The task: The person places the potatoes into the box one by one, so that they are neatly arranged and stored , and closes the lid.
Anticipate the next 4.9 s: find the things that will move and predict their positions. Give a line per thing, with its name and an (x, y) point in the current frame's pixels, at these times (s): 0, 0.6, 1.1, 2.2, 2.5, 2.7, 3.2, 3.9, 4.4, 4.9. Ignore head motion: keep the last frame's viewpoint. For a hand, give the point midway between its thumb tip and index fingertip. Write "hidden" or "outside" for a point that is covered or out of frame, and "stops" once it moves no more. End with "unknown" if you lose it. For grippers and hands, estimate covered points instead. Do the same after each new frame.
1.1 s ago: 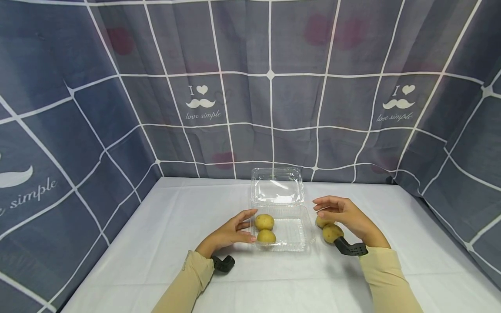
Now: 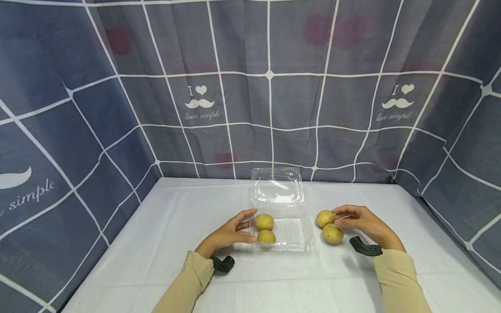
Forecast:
yellow potato: (333, 234) (333, 233) (333, 233) (333, 230) (332, 226) (330, 224) (322, 223) (313, 221) (306, 222) (298, 224)
right hand: (335, 220) (335, 230) (335, 234) (336, 231) (336, 227) (334, 225) (326, 224) (316, 223) (310, 223) (301, 225)

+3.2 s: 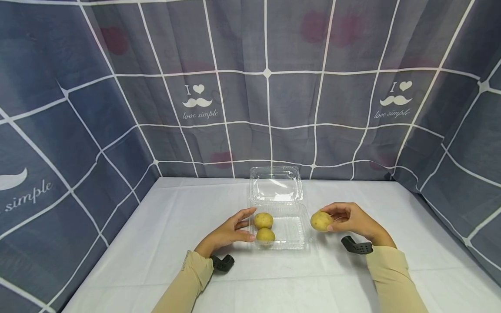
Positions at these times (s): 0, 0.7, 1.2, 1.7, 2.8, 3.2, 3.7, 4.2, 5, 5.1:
yellow potato: (321, 221) (312, 220) (305, 221) (297, 222) (287, 230) stops
right hand: (325, 222) (315, 221) (309, 221) (300, 223) (287, 231) (287, 234) (287, 235) (289, 235) (296, 220) (297, 218)

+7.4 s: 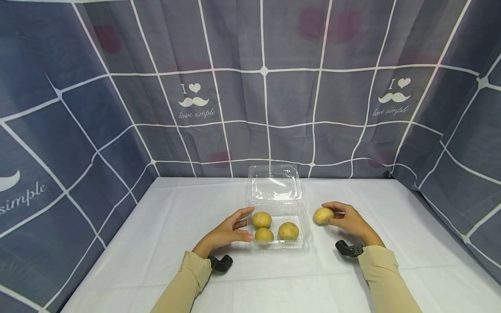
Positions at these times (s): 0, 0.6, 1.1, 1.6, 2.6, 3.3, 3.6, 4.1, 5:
yellow potato: (323, 216) (323, 215) (323, 216) (321, 210) (309, 209) (299, 210) (296, 210) (292, 212) (288, 214)
right hand: (324, 216) (323, 216) (323, 215) (322, 210) (310, 208) (300, 210) (295, 211) (292, 212) (287, 215)

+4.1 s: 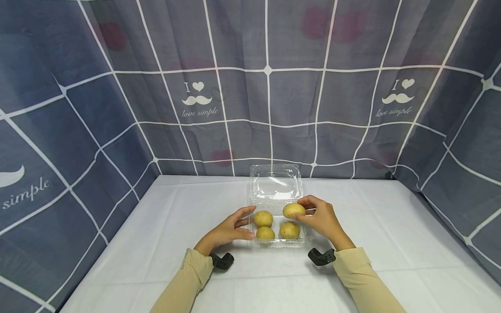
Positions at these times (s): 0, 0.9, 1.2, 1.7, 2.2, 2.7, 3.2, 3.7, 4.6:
right hand: (294, 211) (288, 214) (287, 214) (285, 214) (287, 214) (290, 214) (300, 206) (304, 203) (305, 197)

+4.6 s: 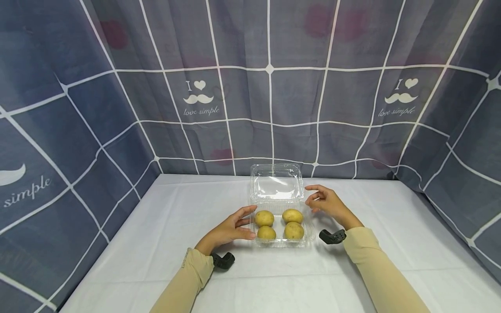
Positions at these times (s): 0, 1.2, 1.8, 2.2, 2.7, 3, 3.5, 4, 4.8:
clear plastic box's hinged lid: (277, 183) (277, 182) (278, 180) (279, 181) (280, 185) (281, 189) (282, 195) (282, 204) (281, 211)
left hand: (254, 222) (254, 223) (255, 223) (254, 223) (251, 217) (249, 214) (252, 214) (250, 209) (251, 214)
right hand: (306, 197) (302, 192) (304, 193) (305, 195) (307, 200) (310, 202) (312, 206) (314, 208) (310, 214)

